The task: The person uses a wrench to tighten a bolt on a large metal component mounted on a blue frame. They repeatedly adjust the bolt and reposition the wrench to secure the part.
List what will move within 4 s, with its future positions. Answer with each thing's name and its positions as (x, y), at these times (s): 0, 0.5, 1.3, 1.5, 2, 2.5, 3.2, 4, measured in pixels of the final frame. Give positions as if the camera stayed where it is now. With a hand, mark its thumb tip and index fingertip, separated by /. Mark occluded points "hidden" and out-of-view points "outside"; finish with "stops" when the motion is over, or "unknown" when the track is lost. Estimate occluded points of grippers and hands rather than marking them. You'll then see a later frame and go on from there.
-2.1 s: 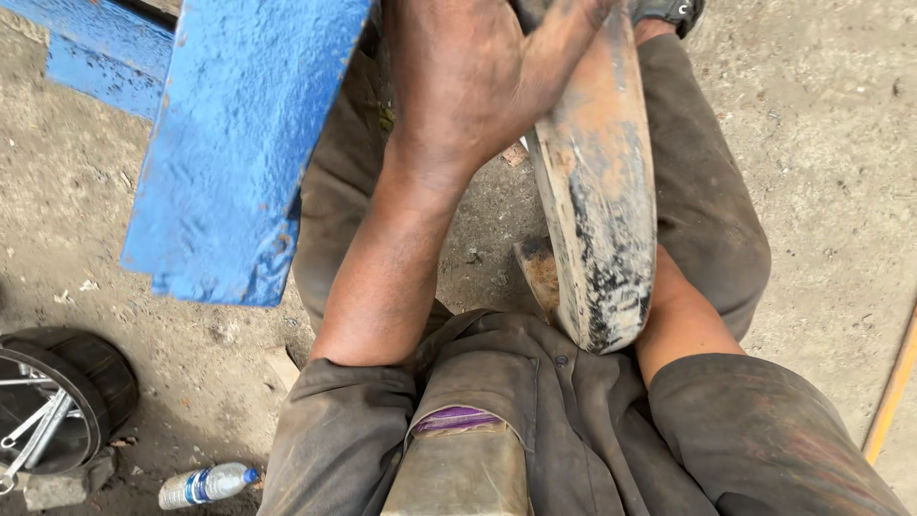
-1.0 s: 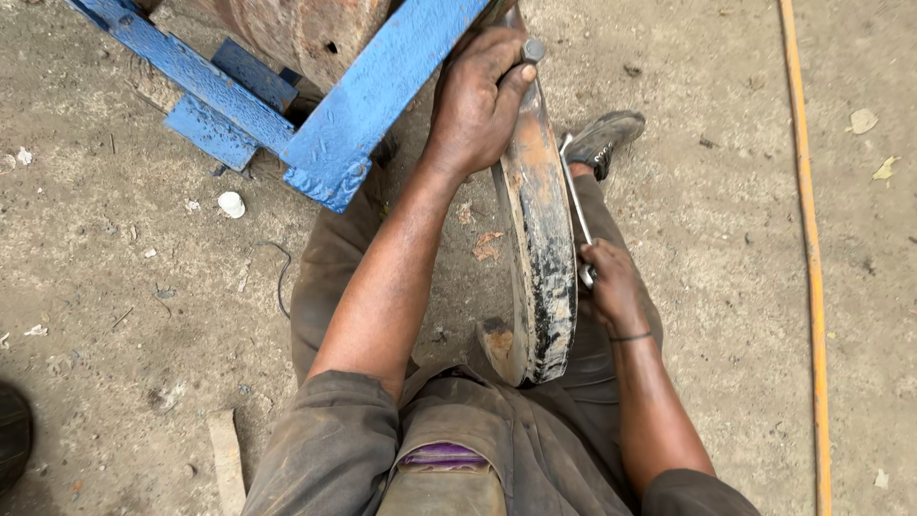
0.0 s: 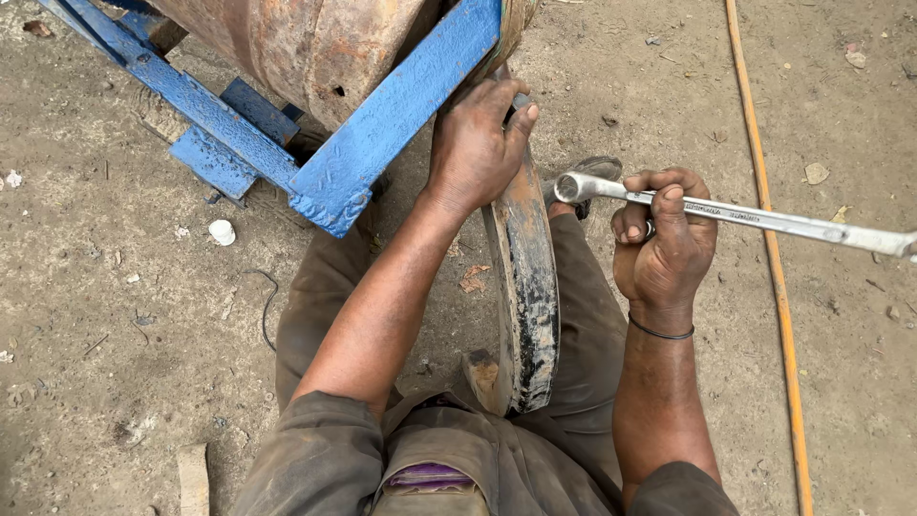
silver double-ended ring wrench: (738, 215) (722, 233) (723, 188) (713, 185) (671, 92) (665, 102) (627, 223) (583, 235)
left hand: (532, 114)/(518, 89) (525, 107)/(528, 98) (531, 113)/(529, 92) (534, 121)/(520, 100) (522, 97)/(528, 95) (518, 95)/(531, 83) (525, 84)/(542, 81) (533, 80)/(543, 72)
right hand: (674, 187)/(661, 183) (707, 164)/(667, 173) (710, 134)/(663, 149) (688, 133)/(638, 149) (660, 48)/(623, 70) (650, 66)/(617, 75) (615, 212)/(596, 195) (602, 318)/(580, 300)

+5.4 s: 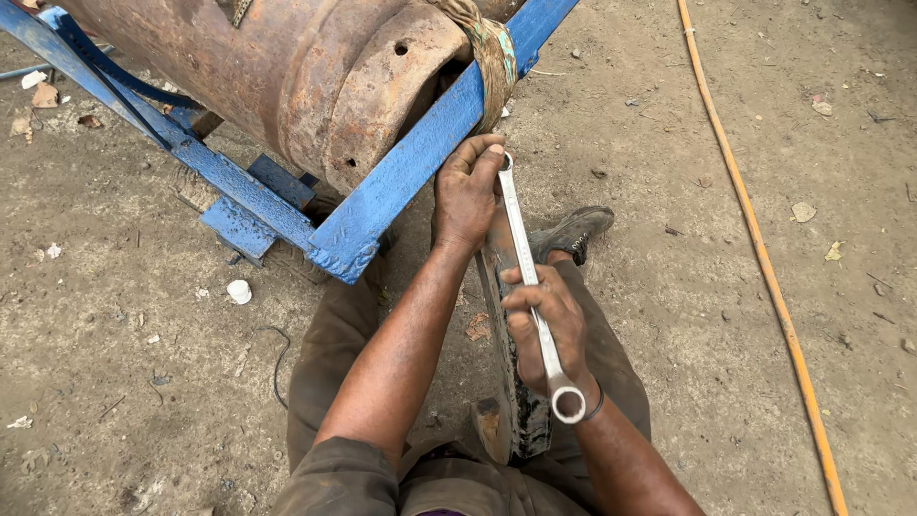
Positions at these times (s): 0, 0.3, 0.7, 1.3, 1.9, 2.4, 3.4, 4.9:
silver double-ended ring wrench: (533, 284) (614, 249) (618, 224) (629, 196) (587, 259) (636, 172) (541, 278) (451, 266)
curved rusty leaf spring: (502, 294) (513, 296) (518, 296) (517, 298) (514, 295) (514, 298) (510, 300) (520, 302)
right hand: (516, 314)/(510, 306) (646, 247)/(616, 250) (662, 217)/(623, 229) (677, 185)/(643, 198) (620, 279)/(593, 283) (684, 141)/(649, 161) (561, 386)/(552, 382) (345, 387)/(388, 373)

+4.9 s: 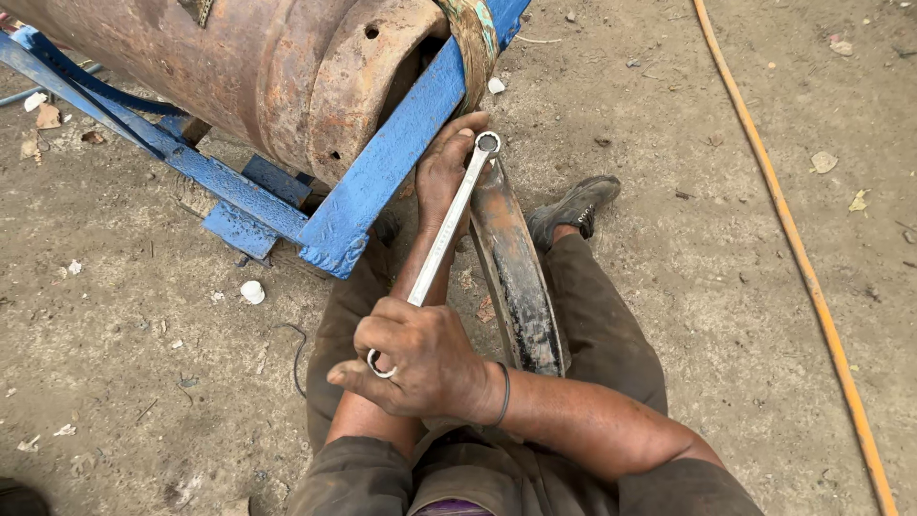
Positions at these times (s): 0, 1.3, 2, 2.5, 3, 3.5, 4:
silver double-ended ring wrench: (437, 251) (598, 194) (525, 252) (620, 146) (560, 241) (531, 257) (515, 260)
left hand: (463, 131)/(485, 119) (484, 133)/(493, 129) (480, 130)/(492, 120) (485, 129)/(493, 119) (481, 130)/(493, 116) (483, 138)/(497, 122) (478, 128)/(492, 118)
right hand: (341, 381)/(384, 363) (729, 217)/(696, 248) (549, 372)/(544, 373) (759, 124)/(726, 134) (644, 325)/(619, 338) (559, 370)/(547, 378) (536, 379)/(528, 380)

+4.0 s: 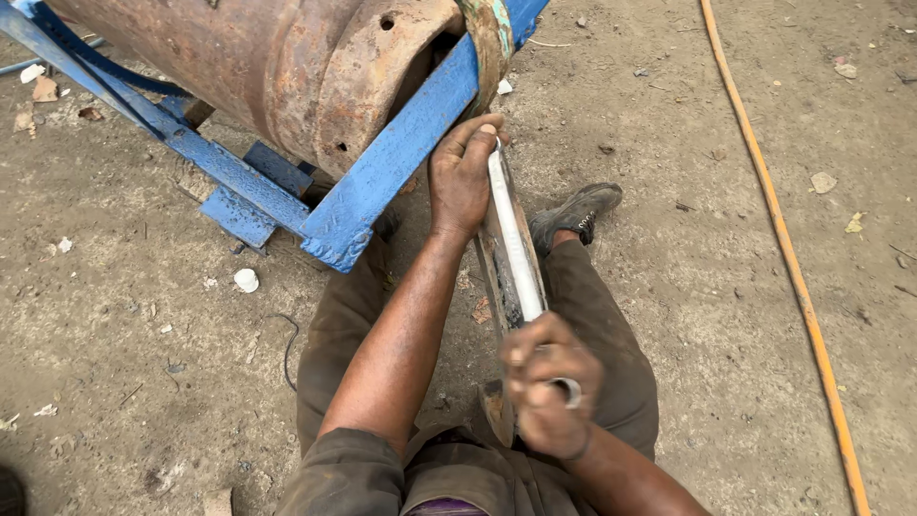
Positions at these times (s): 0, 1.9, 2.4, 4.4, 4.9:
silver double-ended ring wrench: (520, 261) (549, 254) (526, 266) (586, 171) (490, 266)
curved rusty leaf spring: (504, 280) (515, 283) (505, 277) (516, 298) (507, 295)
hex-head bolt: hidden hidden (498, 142) (500, 166) (486, 159)
left hand: (489, 129)/(503, 120) (494, 126)/(501, 118) (487, 129)/(499, 125) (487, 160)/(496, 148) (469, 151)/(484, 146)
right hand: (534, 380)/(526, 382) (613, 298)/(593, 313) (516, 362)/(517, 368) (753, 176)/(724, 195) (448, 382)/(468, 385)

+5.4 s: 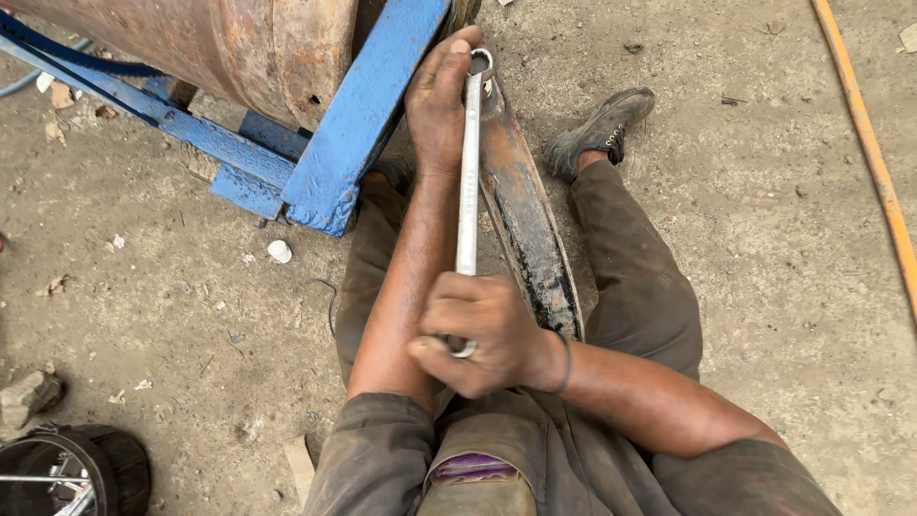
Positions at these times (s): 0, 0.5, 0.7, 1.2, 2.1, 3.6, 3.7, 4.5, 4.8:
silver double-ended ring wrench: (468, 205) (594, 145) (623, 71) (638, 52) (455, 190) (535, 187) (506, 192) (591, 162) (615, 139)
curved rusty leaf spring: (526, 222) (513, 216) (516, 216) (517, 221) (518, 214) (512, 224) (499, 224) (514, 227) (517, 226)
left hand: (457, 49)/(471, 30) (456, 52)/(467, 32) (453, 51)/(463, 30) (462, 64)/(473, 44) (439, 53)/(464, 40) (457, 58)/(478, 71) (450, 62)/(474, 67) (455, 58)/(472, 49) (447, 61)/(469, 52)
right hand: (411, 342)/(435, 337) (704, 234)/(705, 222) (774, 44)/(749, 67) (809, 28)/(771, 68) (378, 342)/(413, 337) (568, 297)/(572, 297) (504, 330)/(517, 330) (689, 276)/(680, 279) (740, 224)/(725, 230)

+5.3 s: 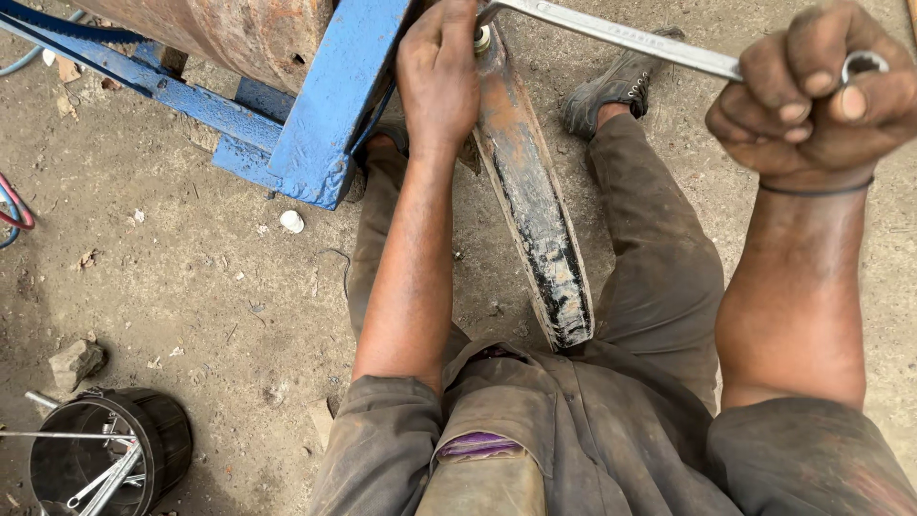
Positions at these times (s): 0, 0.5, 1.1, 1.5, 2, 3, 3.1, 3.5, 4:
silver double-ended ring wrench: (668, 49) (500, 6) (552, 132) (566, 124) outside (483, 155) (478, 160) (653, 25) (524, 147)
curved rusty leaf spring: (530, 191) (530, 181) (522, 184) (522, 189) (523, 188) (524, 181) (517, 176) (522, 190) (513, 189)
hex-head bolt: (481, 26) (482, 18) (469, 3) (466, 4) (473, 10) (464, 5) (464, 13) (471, 10) (469, 2)
left hand: (455, 4)/(483, 24) outside/(471, 44) outside/(470, 30) outside/(470, 3) (448, 1)/outside outside/(465, 3) outside (449, 2)/(471, 2) outside/(466, 14)
right hand: (844, 99)/(825, 97) outside/(809, 20) (628, 256)/(621, 267) (674, 247)/(658, 257) outside/(847, 1) (452, 329)/(490, 307) (460, 336)/(494, 314) (872, 21)/(800, 47) (557, 284)/(556, 288)

